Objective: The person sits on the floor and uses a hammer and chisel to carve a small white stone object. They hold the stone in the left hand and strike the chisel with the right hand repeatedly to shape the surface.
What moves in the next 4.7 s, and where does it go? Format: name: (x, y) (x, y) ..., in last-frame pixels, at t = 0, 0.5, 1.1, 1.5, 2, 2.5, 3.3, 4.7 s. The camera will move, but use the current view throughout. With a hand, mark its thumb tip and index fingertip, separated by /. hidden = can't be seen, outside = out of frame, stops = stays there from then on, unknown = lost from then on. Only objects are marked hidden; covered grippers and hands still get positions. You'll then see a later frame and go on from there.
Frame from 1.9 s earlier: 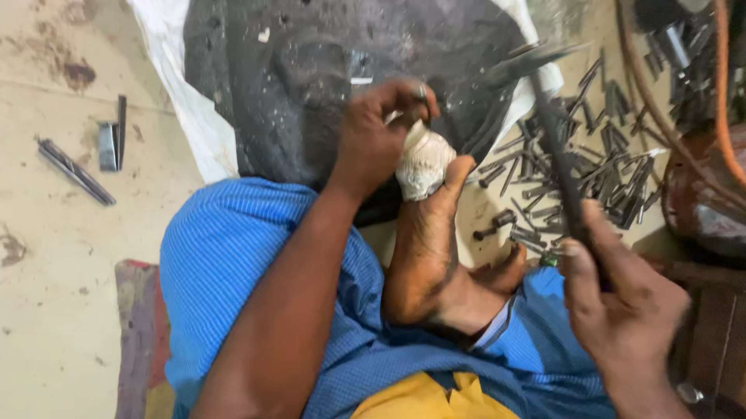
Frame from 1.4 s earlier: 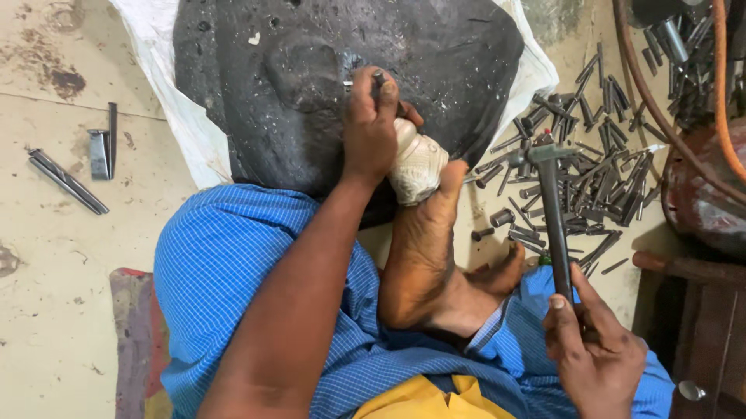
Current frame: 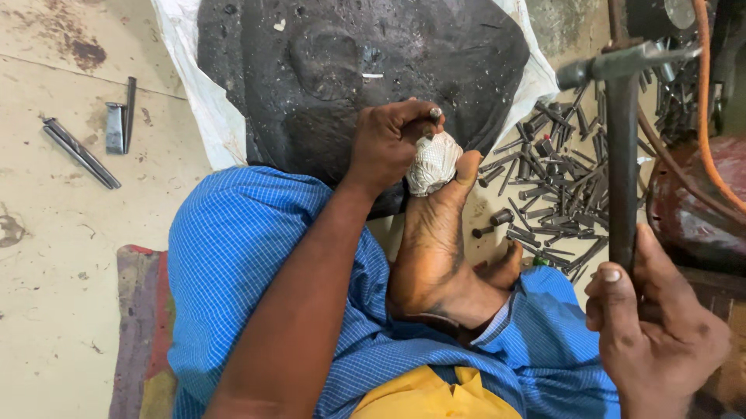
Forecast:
hammer with dark handle: (622, 157) (595, 153) (594, 148) (502, 170) (551, 146) (532, 166) (589, 152) (546, 154)
right hand: (611, 266)/(640, 230) (602, 256)/(628, 216) (606, 255)/(628, 214) (565, 237)/(570, 198) (560, 236)/(577, 202) (546, 242)/(565, 204) (597, 244)/(625, 205) (571, 241)/(595, 205)

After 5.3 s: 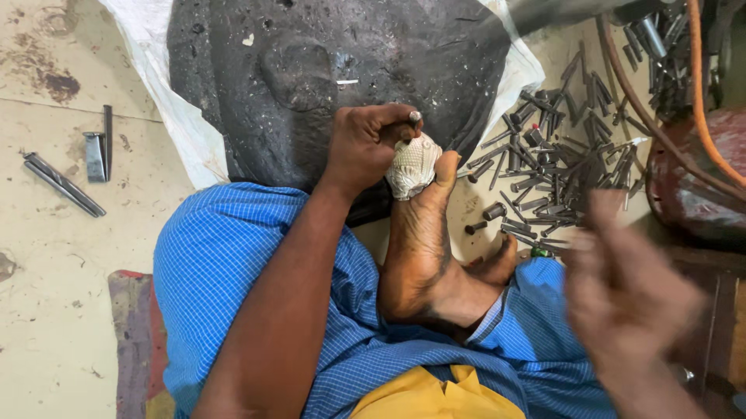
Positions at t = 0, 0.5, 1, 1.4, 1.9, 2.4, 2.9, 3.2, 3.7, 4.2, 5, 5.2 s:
hammer with dark handle: (586, 116) (594, 122) (487, 166) (527, 161) (573, 197) (564, 190) (572, 175) (570, 164) (563, 150) (700, 103) (495, 156) (486, 159)
small metal chisel: (413, 122) (411, 119) (412, 124) (417, 116) (378, 81) (362, 77) (410, 120) (415, 118) (419, 118) (416, 120) stops
left hand: (413, 125)/(420, 117) (411, 122)/(418, 115) (416, 124)/(420, 114) (420, 125)/(424, 117) (389, 79)/(390, 83) (371, 76)/(373, 74) (412, 123)/(417, 113) (417, 124)/(418, 115) (417, 121)/(425, 112) (409, 124)/(422, 110) (417, 127)/(421, 112) (420, 129)/(419, 116)
right hand: (574, 231)/(594, 186) (603, 220)/(626, 186) (538, 231)/(542, 196) (546, 228)/(561, 189) (577, 279)/(595, 246) (575, 276)/(594, 243) (585, 270)/(605, 232) (591, 256)/(610, 217) (590, 250)/(613, 207) (619, 236)/(648, 192) (542, 232)/(550, 196) (544, 232)/(554, 191)

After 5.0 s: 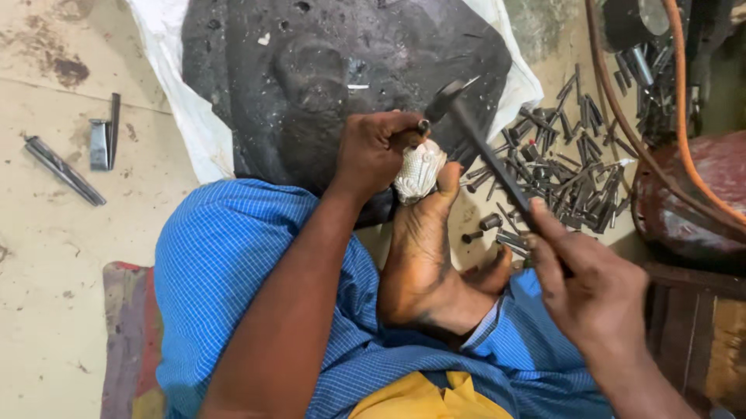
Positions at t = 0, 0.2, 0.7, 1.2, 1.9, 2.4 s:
hammer with dark handle: (495, 166) (487, 169) (556, 155) (711, 165) (526, 163) (542, 162)
right hand: (537, 242)/(546, 208) (539, 242)/(551, 203) (576, 237)/(597, 201) (682, 242)/(652, 246) (549, 229)/(561, 193) (563, 237)/(586, 199)

